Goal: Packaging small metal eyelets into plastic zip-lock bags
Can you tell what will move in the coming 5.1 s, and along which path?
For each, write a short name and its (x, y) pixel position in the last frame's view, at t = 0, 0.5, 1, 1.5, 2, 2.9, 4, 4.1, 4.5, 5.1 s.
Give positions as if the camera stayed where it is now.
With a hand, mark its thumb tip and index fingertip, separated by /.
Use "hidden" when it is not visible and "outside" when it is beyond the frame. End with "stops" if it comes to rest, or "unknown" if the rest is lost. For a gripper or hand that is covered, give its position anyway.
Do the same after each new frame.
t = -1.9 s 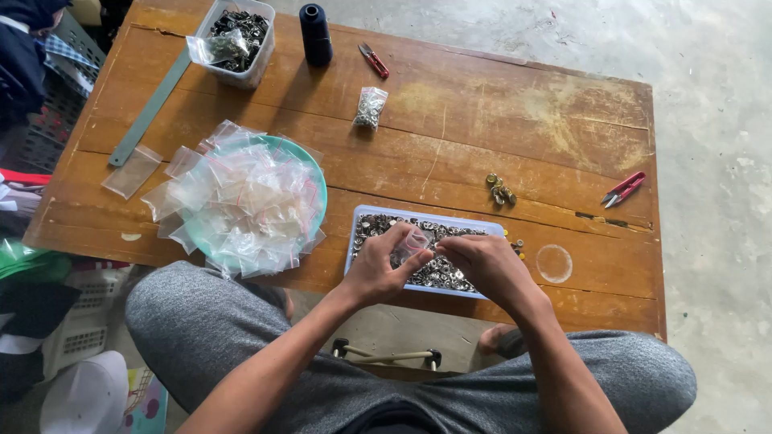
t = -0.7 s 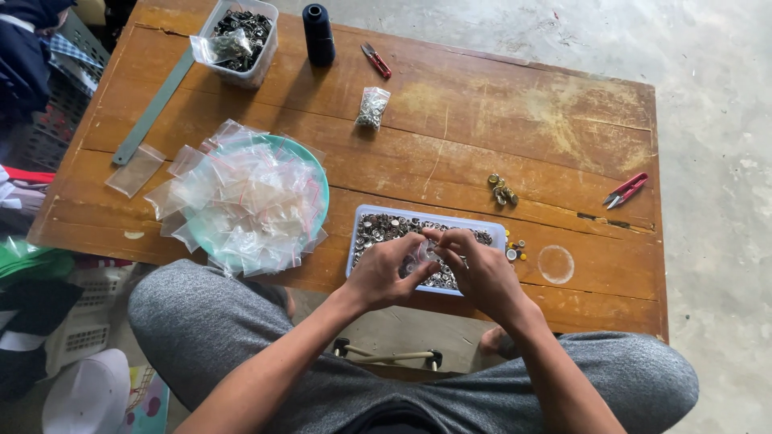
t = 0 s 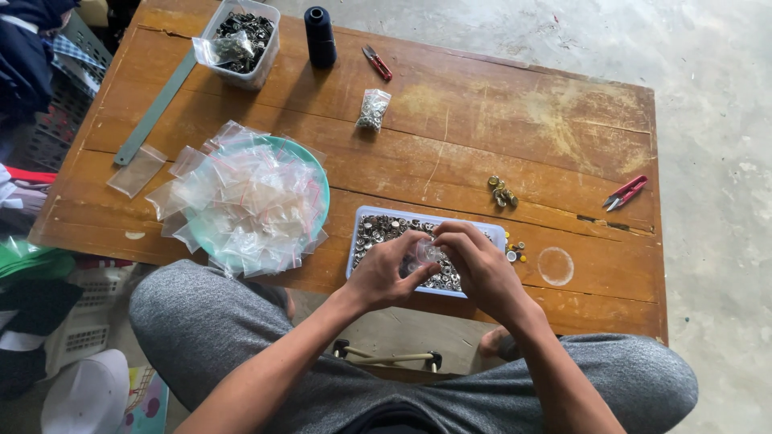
left hand: (438, 266)/(431, 243) (435, 263)/(429, 248) (434, 261)/(429, 252) (435, 264)/(429, 252) (435, 264)/(428, 251) (435, 274)/(434, 256) (433, 286)/(436, 259) (432, 286)/(439, 259) (435, 287)/(432, 264) (435, 278)/(432, 265)
right hand: (442, 247)/(438, 246) (440, 272)/(436, 262) (455, 258)/(445, 249) (447, 249)/(450, 247) (449, 240)/(443, 235) (433, 257)/(431, 250) (439, 263)/(440, 251) (438, 266)/(439, 254) (445, 257)/(438, 253) (442, 260)/(440, 259)

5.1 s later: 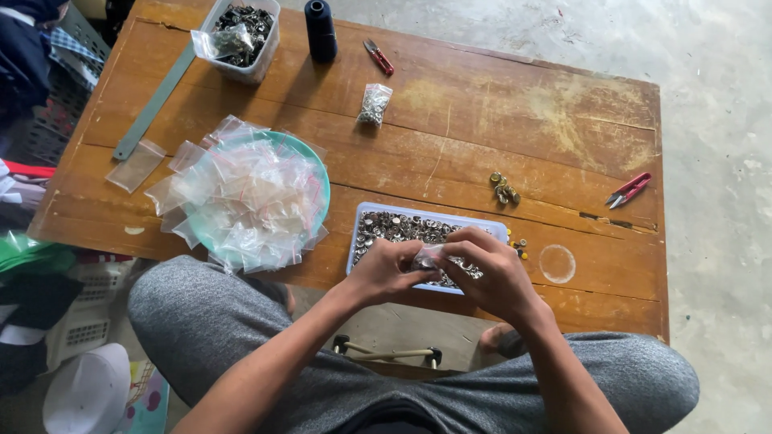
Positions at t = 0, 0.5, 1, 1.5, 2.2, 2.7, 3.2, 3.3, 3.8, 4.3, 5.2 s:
left hand: (435, 276)/(432, 263) (432, 278)/(434, 263) (432, 283)/(436, 269) (432, 281)/(428, 269) (445, 296)/(444, 257) (437, 281)/(434, 257) (442, 277)/(442, 244) (442, 278)/(441, 232) (438, 275)/(433, 252) (435, 267)/(429, 244) (435, 285)/(438, 254)
right hand: (442, 258)/(440, 257) (441, 262)/(439, 259) (443, 263)/(438, 259) (442, 264)/(440, 263) (431, 268)/(450, 277) (457, 239)/(455, 243) (439, 276)/(432, 257) (441, 273)/(439, 260) (447, 255)/(437, 247) (452, 241)/(442, 232) (444, 251)/(432, 251)

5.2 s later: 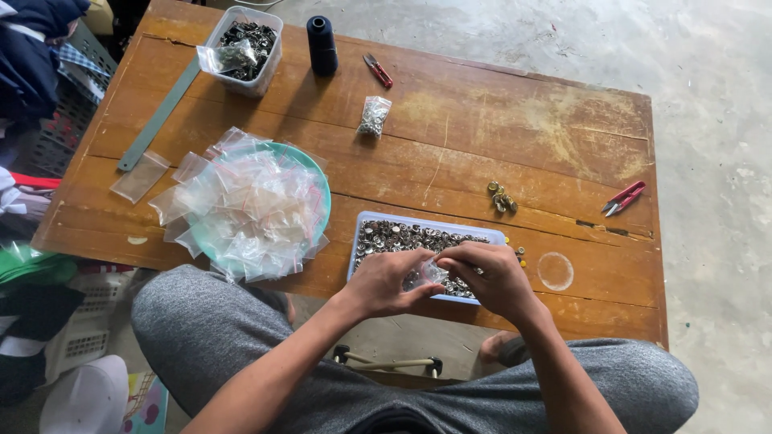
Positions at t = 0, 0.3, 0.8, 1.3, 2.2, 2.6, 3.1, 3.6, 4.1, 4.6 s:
right hand: (444, 258)/(432, 258) (446, 256)/(436, 255) (438, 263)/(429, 260) (438, 265)/(427, 257) (442, 285)/(437, 252) (445, 262)/(443, 259) (448, 253)/(441, 237) (433, 267)/(429, 257) (440, 264)/(431, 259) (450, 261)/(435, 257)

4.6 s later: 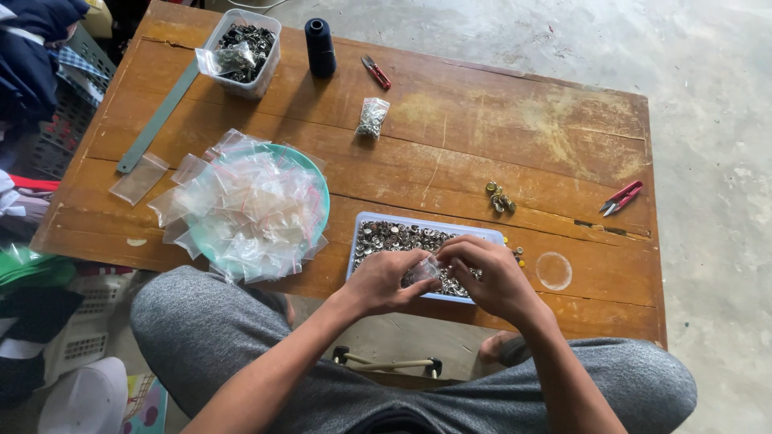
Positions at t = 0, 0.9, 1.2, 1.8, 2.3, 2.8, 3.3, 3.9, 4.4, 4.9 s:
small clear zip-lock bag of eyelets: (421, 271) (418, 257) (412, 248) (411, 252) (423, 258) (417, 263) (415, 267) (424, 268) (422, 266) (414, 243)
left hand: (433, 284)/(434, 262) (434, 264)/(435, 251) (427, 254)/(427, 236) (430, 260)/(422, 249) (440, 269)/(435, 255) (429, 270)/(425, 253) (425, 278)/(421, 257) (430, 280)/(430, 264) (431, 280)/(429, 262) (431, 263)/(427, 232)
right hand: (449, 261)/(434, 256) (447, 278)/(442, 251) (447, 272)/(441, 262) (454, 261)/(448, 254) (448, 258)/(441, 249) (450, 261)/(444, 256) (455, 256)/(449, 252) (450, 264)/(436, 246) (449, 255)/(441, 249) (450, 257)/(441, 244)

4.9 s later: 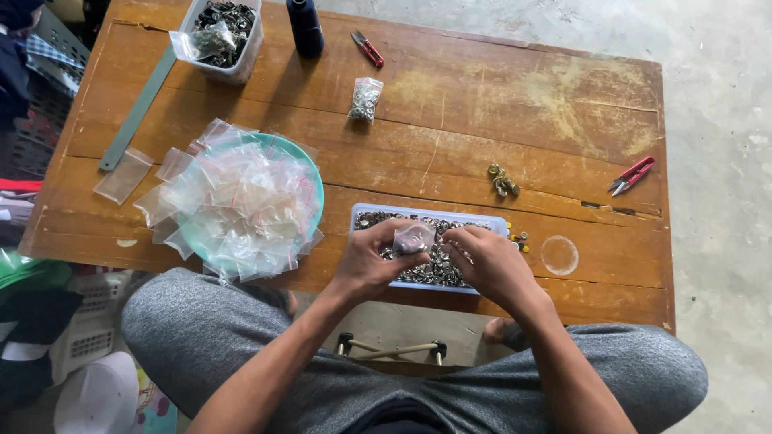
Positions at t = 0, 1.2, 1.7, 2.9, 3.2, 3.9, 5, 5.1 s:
small clear zip-lock bag of eyelets: (411, 240) (420, 255) (417, 247) (421, 252) (421, 254) (418, 256) stops
left hand: (430, 260)/(425, 227) (433, 267)/(428, 248) (438, 272)/(433, 234) (433, 264)/(426, 245) (431, 266)/(427, 244) (429, 266)/(425, 246) (431, 273)/(429, 255) (430, 275)/(429, 256)

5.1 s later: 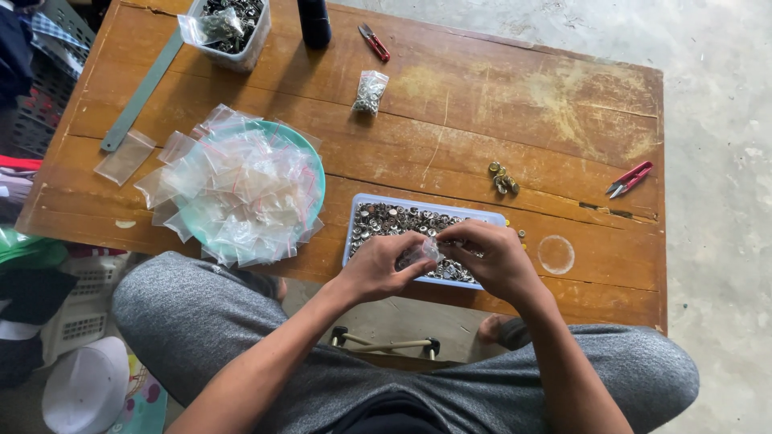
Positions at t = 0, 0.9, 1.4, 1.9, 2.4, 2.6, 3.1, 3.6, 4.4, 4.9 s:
small clear zip-lock bag of eyelets: (419, 252) (419, 255) (421, 255) (420, 256) (423, 253) (425, 252) (429, 258) (428, 245) (413, 233) (403, 235)
left hand: (430, 266)/(429, 247) (430, 267)/(428, 246) (430, 269)/(430, 249) (432, 269)/(430, 249) (433, 275)/(434, 247) (433, 272)/(435, 247) (435, 276)/(440, 251) (435, 270)/(433, 238) (431, 256)/(423, 233) (423, 248)/(420, 232)
right hand: (446, 250)/(436, 237) (449, 250)/(439, 235) (449, 250)/(437, 239) (449, 254)/(438, 243) (452, 246)/(437, 245) (452, 243)/(439, 242) (452, 245)/(436, 231) (464, 237)/(450, 225) (447, 242)/(437, 239) (452, 235)/(442, 226)

